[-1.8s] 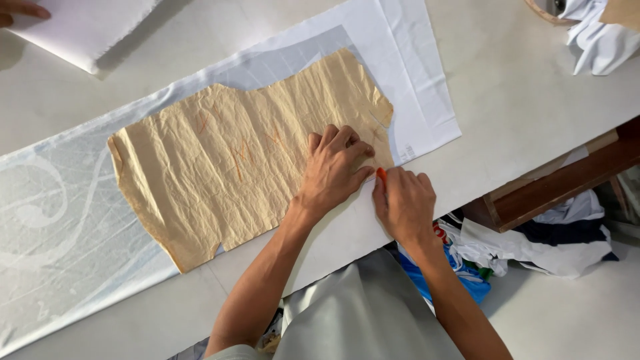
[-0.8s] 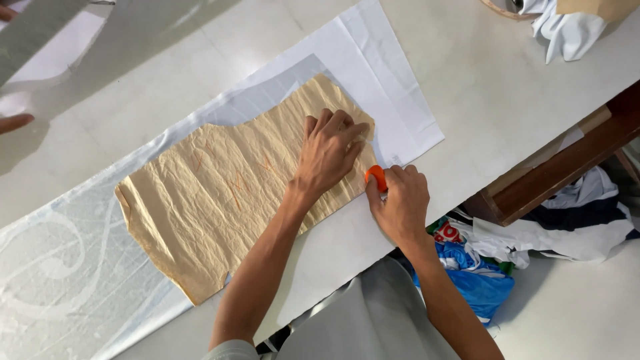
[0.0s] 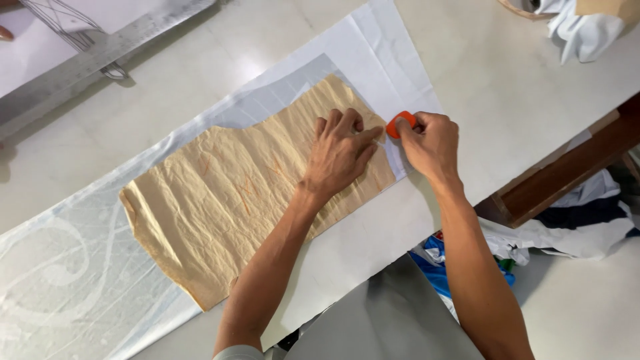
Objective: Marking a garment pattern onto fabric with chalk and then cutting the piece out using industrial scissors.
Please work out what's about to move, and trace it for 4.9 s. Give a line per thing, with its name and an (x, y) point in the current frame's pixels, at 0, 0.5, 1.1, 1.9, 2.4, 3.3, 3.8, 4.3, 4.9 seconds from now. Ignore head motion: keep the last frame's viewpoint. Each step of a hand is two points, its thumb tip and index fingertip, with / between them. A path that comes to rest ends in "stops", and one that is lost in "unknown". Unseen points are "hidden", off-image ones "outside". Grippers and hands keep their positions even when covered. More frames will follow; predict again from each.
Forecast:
orange tailor's chalk: (401, 124) (397, 124) (412, 128) (434, 117) (434, 169) (399, 151) (397, 141) stops
left hand: (373, 148)/(379, 131) (372, 146)/(379, 136) (373, 150)/(379, 135) (373, 149)/(378, 137) (373, 149)/(380, 135) (369, 139)/(369, 138) (370, 139)/(369, 137) (373, 137)/(371, 135) (372, 133)/(370, 133)
right hand: (401, 125)/(412, 144) (401, 123)/(405, 144) (418, 127)/(417, 152) (437, 115)/(431, 138) (432, 165)/(436, 175) (405, 154)/(399, 138) (403, 145)/(402, 129) (399, 146)/(402, 131) (397, 144)/(398, 133)

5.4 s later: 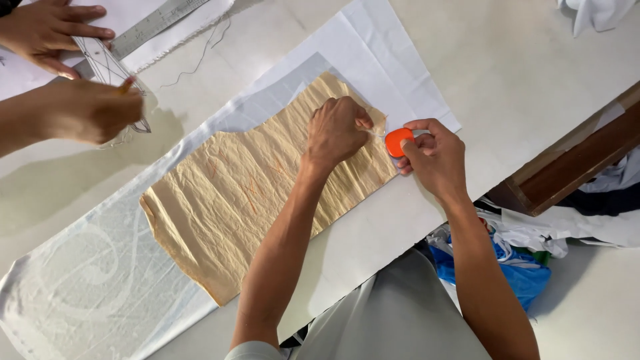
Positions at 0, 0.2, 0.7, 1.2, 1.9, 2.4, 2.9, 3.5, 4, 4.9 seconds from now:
orange tailor's chalk: (400, 142) (399, 143) (392, 143) (399, 146) (395, 151) (395, 155) (394, 164) (458, 173) (449, 176) (448, 176)
left hand: (363, 135)/(371, 128) (360, 138)/(368, 128) (367, 141)/(369, 128) (367, 138)/(367, 126) (368, 159)/(366, 127) (371, 158)/(367, 129) (371, 159)/(367, 131) (396, 172)/(376, 159) (394, 163)/(376, 154) (280, 206)/(274, 194)
right hand: (408, 143)/(405, 130) (406, 145)/(401, 132) (394, 144)/(391, 132) (404, 142)/(398, 131) (399, 156)/(393, 145) (392, 160)/(389, 147) (392, 168)/(391, 155) (467, 169)/(466, 157) (459, 172)/(462, 162) (396, 171)/(409, 176)

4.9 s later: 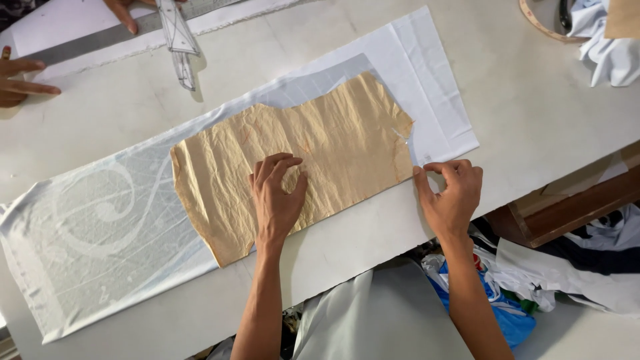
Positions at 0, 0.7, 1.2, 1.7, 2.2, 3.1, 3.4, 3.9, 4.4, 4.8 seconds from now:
crinkled brown paper pattern: (290, 165) (290, 165) (290, 165) (290, 165) (290, 165) (290, 165) (298, 168) (295, 166) (294, 167) (264, 168)
dark metal ring weight: hidden hidden hidden outside (419, 57) (304, 163) (304, 163) (304, 163) (304, 163) hidden
left hand: (304, 175)/(301, 163) (309, 180)/(305, 164) (227, 214)/(220, 210) (216, 235)/(208, 230) (255, 201)/(249, 189) (272, 205)/(264, 191) (279, 192)/(273, 177) (253, 212)/(246, 201) (252, 214)/(245, 203) (237, 215)/(232, 207)
right hand: (415, 167)/(426, 175) (483, 103)/(488, 95) unknown

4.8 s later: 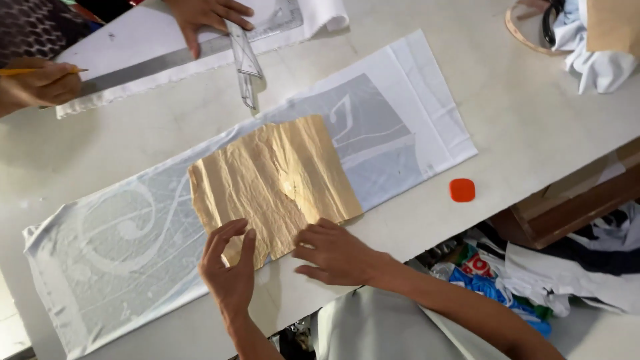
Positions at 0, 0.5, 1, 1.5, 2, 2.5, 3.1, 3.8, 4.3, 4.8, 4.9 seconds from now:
black-handled tailor's scissors: (550, 22) (550, 22) (550, 22) (550, 22) (555, 7) outside (485, 171) (436, 241) (448, 257) (438, 258) (436, 258)
right hand: (295, 270)/(299, 255) (441, 203)/(444, 195) (452, 192)/(468, 164) (602, 119)/(601, 113) (537, 43)/(541, 18) outside (520, 245)/(521, 227) (480, 274)/(449, 271) (450, 305)/(455, 265) (447, 306)/(448, 270) (444, 302)/(445, 269)

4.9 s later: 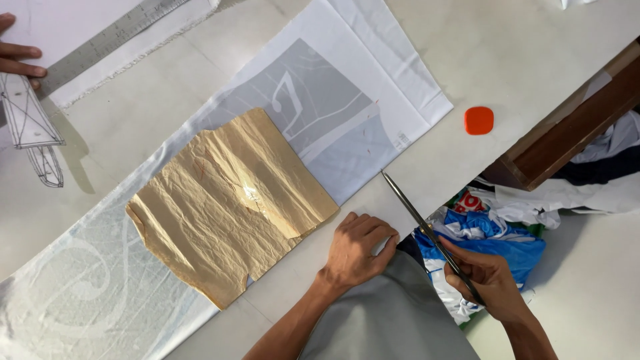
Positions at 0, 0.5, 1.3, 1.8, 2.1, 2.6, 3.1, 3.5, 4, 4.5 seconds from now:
black-handled tailor's scissors: (428, 231) (420, 229) (417, 228) (417, 226) (417, 226) (419, 225) (414, 221) (414, 222) (406, 216) (405, 215)
right hand: (444, 277)/(440, 239) (436, 277)/(432, 238) (433, 276)/(432, 237) (431, 276)/(430, 237) (435, 279)/(434, 237) (437, 280)/(435, 238) (429, 273)/(429, 232) (430, 274)/(430, 235) (420, 267)/(421, 229) (419, 268)/(420, 228)

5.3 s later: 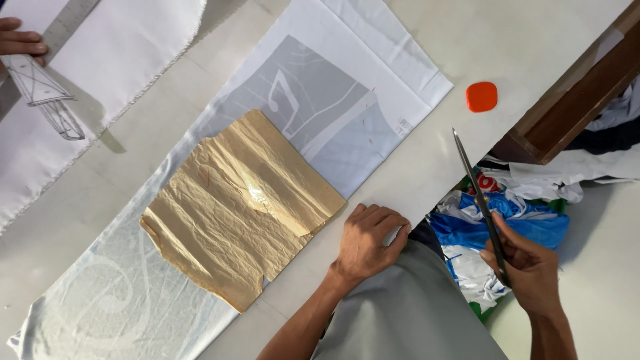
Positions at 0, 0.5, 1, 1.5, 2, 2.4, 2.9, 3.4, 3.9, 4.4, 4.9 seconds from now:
crinkled brown paper pattern: (242, 208) (242, 208) (242, 208) (247, 207) (250, 210) (251, 209) (268, 197) (269, 194) stops
black-handled tailor's scissors: (482, 205) (475, 157) (486, 74) (477, 33) stops
left hand: (405, 223)/(406, 226) (399, 237)/(400, 241) (241, 224)/(236, 219) (246, 193)/(250, 202) (285, 159)/(289, 152) (238, 150)/(236, 135) (330, 132)/(333, 118) (362, 151)/(354, 125) (384, 148)/(361, 109) (384, 143)/(360, 105) (346, 184)/(358, 147)
right hand: (482, 257)/(498, 212) (461, 201)/(487, 166) (474, 131)/(491, 100) (479, 89)/(489, 60) (473, 92)/(486, 57) (479, 96)/(482, 69) (480, 98)/(483, 73) (479, 98)/(483, 73) (478, 96)/(481, 73) (520, 89)/(525, 68) (515, 72)/(525, 43)

